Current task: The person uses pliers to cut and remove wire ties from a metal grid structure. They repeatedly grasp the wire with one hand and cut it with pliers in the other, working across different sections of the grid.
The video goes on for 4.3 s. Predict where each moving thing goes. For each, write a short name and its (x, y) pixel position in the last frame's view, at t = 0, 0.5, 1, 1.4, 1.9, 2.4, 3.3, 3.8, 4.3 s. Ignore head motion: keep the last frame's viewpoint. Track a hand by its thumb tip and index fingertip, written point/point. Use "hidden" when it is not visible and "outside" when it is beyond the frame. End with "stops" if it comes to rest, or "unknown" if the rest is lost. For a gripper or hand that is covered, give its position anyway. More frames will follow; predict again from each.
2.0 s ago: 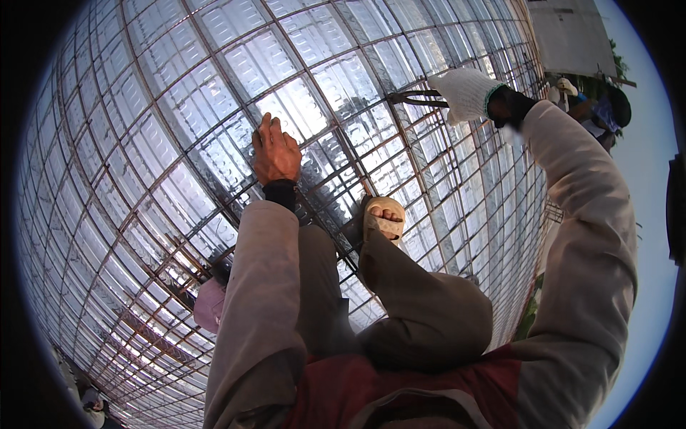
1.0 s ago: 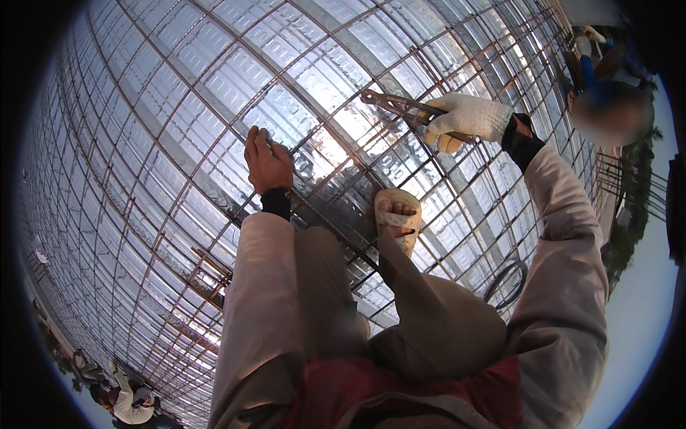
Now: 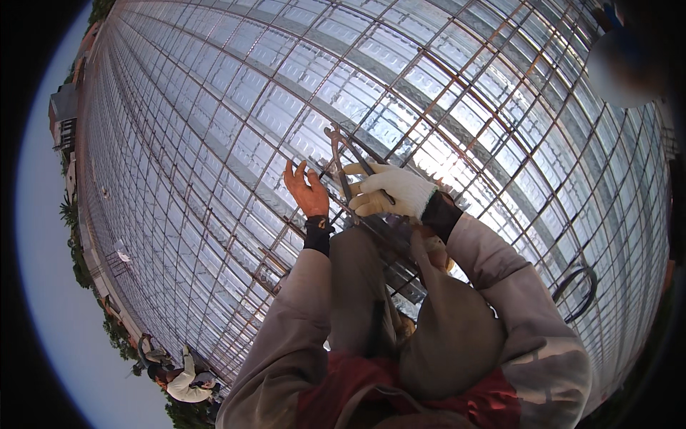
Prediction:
long-handled metal pliers: (349, 159) (348, 186) (368, 189) stops
left hand: (309, 172)/(304, 162) (333, 213)/(333, 204) (343, 213)/(343, 204) (381, 270)/(386, 258) (393, 284)/(397, 271) (404, 276)/(402, 266) (335, 337)/(326, 326) (389, 353)/(388, 347) (381, 344)/(381, 338)
right hand: (364, 185)/(349, 173) (359, 213)/(355, 208) (518, 197)/(512, 193) (482, 293)/(472, 282) (577, 252)/(574, 254) (568, 258)/(563, 256) (297, 293)/(301, 275) (327, 267)/(335, 245) (329, 276)/(340, 252)

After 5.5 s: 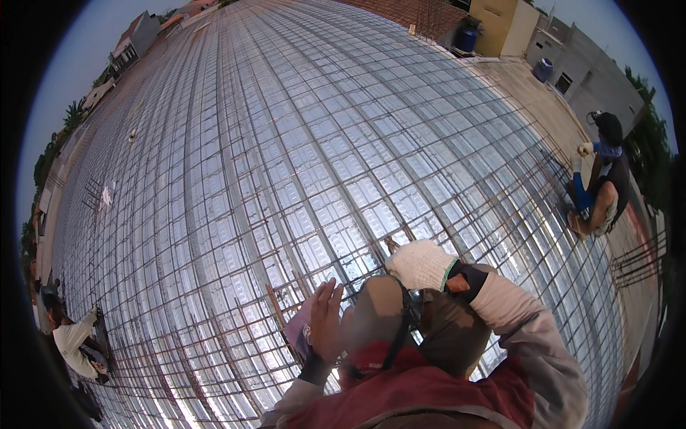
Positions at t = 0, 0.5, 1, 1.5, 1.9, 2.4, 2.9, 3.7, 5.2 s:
left hand: (348, 303)/(341, 286) (365, 255)/(364, 251) (251, 132)/(273, 128) (262, 136)/(284, 129) (225, 152)/(240, 141) (251, 177)/(257, 168) (328, 203)/(307, 182) (340, 151)/(356, 158) (345, 243)/(346, 240)
right hand: (400, 274)/(400, 270) (411, 230)/(413, 228) (383, 217)/(377, 222) (379, 233)/(372, 237) (377, 241)/(370, 247) (402, 219)/(396, 224) (417, 223)/(412, 219) (401, 226)/(392, 234) (355, 248)/(359, 239)

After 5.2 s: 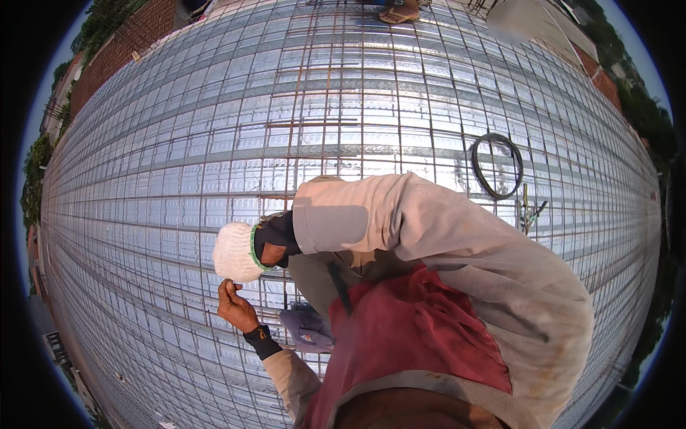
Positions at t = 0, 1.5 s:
left hand: (228, 282)/(228, 278) (333, 409)/(341, 406)
right hand: (237, 275)/(232, 266) (360, 380)/(344, 377)

